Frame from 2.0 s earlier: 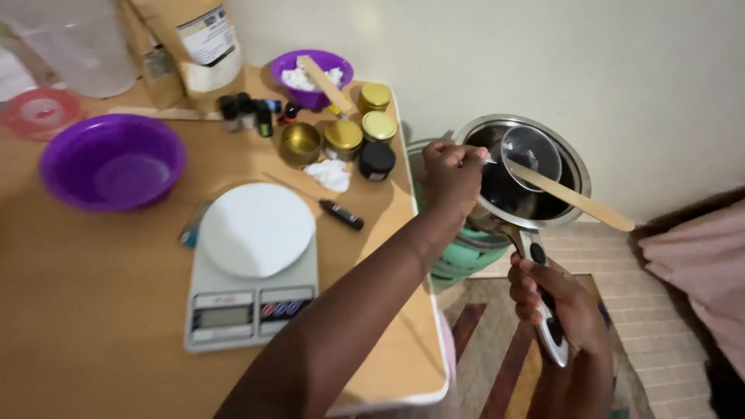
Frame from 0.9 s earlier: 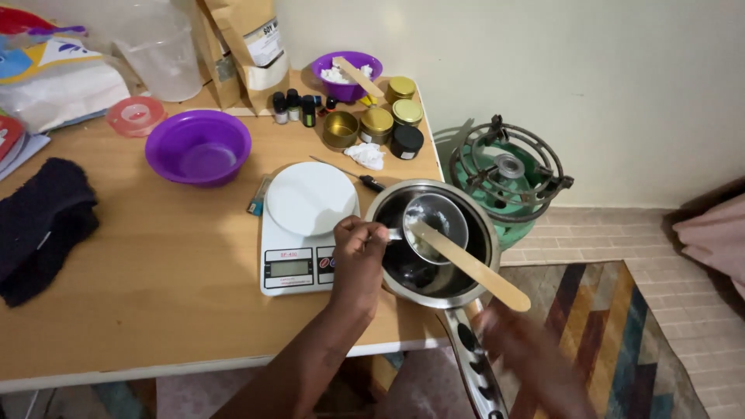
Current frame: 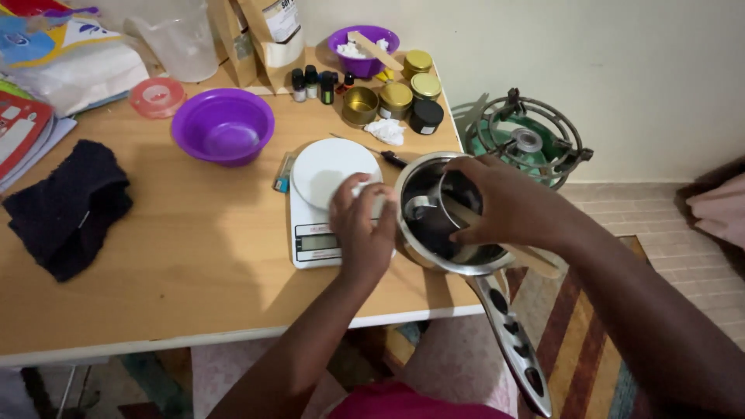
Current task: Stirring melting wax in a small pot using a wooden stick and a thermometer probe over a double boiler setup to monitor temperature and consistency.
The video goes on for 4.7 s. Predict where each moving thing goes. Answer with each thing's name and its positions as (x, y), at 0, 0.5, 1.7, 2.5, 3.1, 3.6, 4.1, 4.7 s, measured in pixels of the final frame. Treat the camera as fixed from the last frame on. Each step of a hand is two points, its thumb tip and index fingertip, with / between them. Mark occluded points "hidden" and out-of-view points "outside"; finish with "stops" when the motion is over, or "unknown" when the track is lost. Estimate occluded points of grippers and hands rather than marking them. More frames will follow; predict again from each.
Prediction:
wooden stirring stick: (503, 241) (503, 241) (503, 241) (498, 200) (518, 195) (524, 186) (501, 196) (508, 201)
white digital kitchen scale: (335, 204) (319, 202) (287, 207) stops
left hand: (395, 202)/(390, 195) (340, 237)/(314, 203) (441, 194)/(428, 195) (439, 195)/(424, 203) (441, 192)/(427, 196) stops
right hand: (459, 243)/(449, 167) (461, 250)/(447, 174) (469, 204)/(480, 157) (477, 225)/(483, 202) (516, 200)/(504, 202) (531, 195)/(509, 190) (504, 193)/(494, 204) (507, 200)/(500, 213)

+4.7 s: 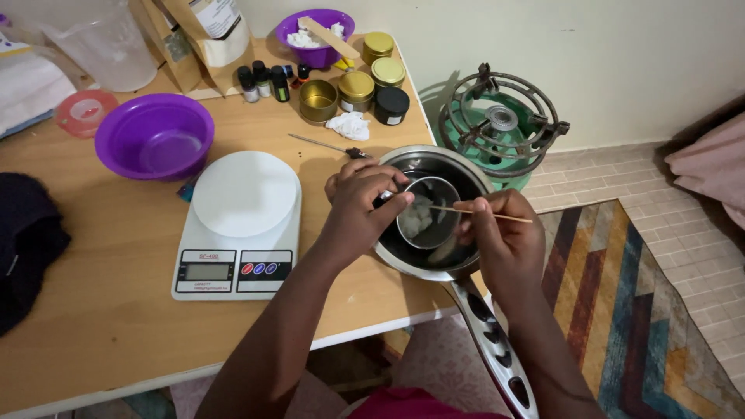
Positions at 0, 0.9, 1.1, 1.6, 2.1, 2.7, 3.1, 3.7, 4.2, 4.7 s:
wooden stirring stick: (477, 213) (496, 217) (478, 228) (483, 217) (495, 228) (482, 198) (464, 203) (480, 214) (487, 216) (485, 231)
right hand: (480, 201)/(474, 216) (510, 200)/(504, 219) (494, 205)/(487, 230) (484, 204)/(474, 215) (501, 211)/(498, 233) (506, 187)/(487, 183) (466, 199)/(448, 199) (471, 216)/(475, 218) (474, 206)/(476, 217) (477, 227)/(463, 218)

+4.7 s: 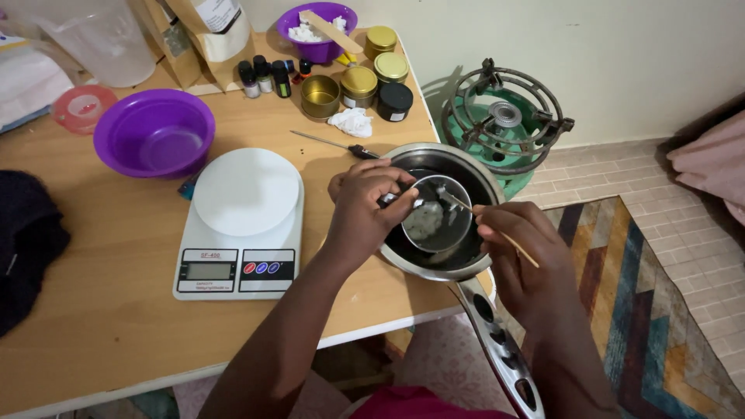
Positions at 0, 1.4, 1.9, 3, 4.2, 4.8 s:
wooden stirring stick: (494, 230) (515, 229) (496, 220) (491, 231) (491, 225) (492, 232)
right hand: (485, 227)/(471, 217) (523, 207)/(508, 224) (477, 214)/(480, 220) (494, 217)/(510, 215) (480, 215)/(490, 221) (499, 209)/(502, 228)

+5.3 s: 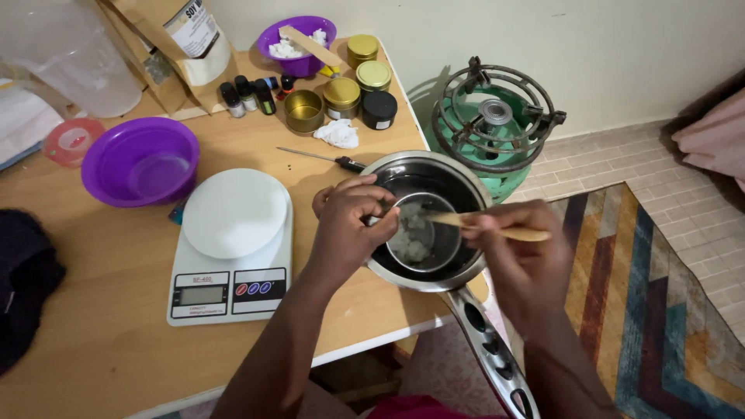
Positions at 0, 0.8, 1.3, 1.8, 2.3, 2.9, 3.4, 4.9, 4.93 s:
wooden stirring stick: (487, 226) (461, 236) (475, 239) (474, 223) (481, 220) (472, 250) stops
right hand: (481, 217)/(491, 222) (461, 237)/(467, 240) (474, 230)/(479, 236) (481, 207)/(480, 218) (595, 255)/(504, 198) (487, 173)/(507, 161) (486, 154)/(507, 148) (559, 226)/(482, 202) (568, 230)/(476, 204)

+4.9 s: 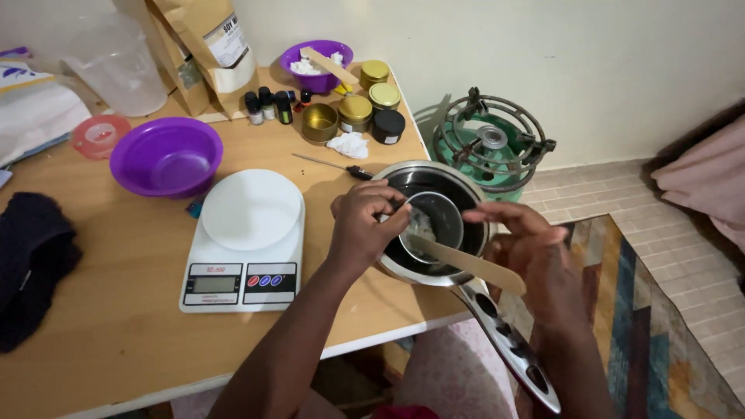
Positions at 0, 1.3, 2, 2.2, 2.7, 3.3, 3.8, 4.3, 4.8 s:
wooden stirring stick: (468, 264) (478, 240) (467, 230) (464, 239) (489, 239) (470, 227) (479, 235) (473, 229) (486, 238)
left hand: (413, 209)/(396, 224) (413, 209)/(399, 226) (413, 214)/(398, 229) (412, 217)/(398, 231) (408, 222)/(388, 239) (416, 217)/(398, 233) stops
right hand: (569, 229)/(484, 208) (475, 234)/(468, 231) (477, 225)/(472, 227) (475, 230)/(470, 233) (503, 216)/(501, 225) (468, 216)/(468, 219) (499, 207)/(495, 221) (475, 212)/(475, 218) (512, 207)/(508, 218)

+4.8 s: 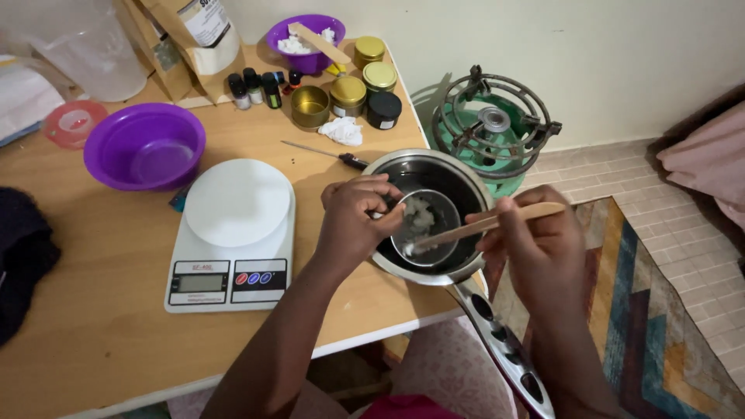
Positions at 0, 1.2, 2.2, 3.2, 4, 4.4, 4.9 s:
wooden stirring stick: (489, 226) (468, 232) (476, 227) (486, 226) (477, 229) (527, 228) (483, 223)
right hand: (518, 198)/(512, 209) (482, 230)/(485, 229) (463, 221)/(466, 227) (482, 224)/(494, 225) (484, 232)/(489, 231) (550, 217)/(556, 224) (469, 222)/(479, 222)

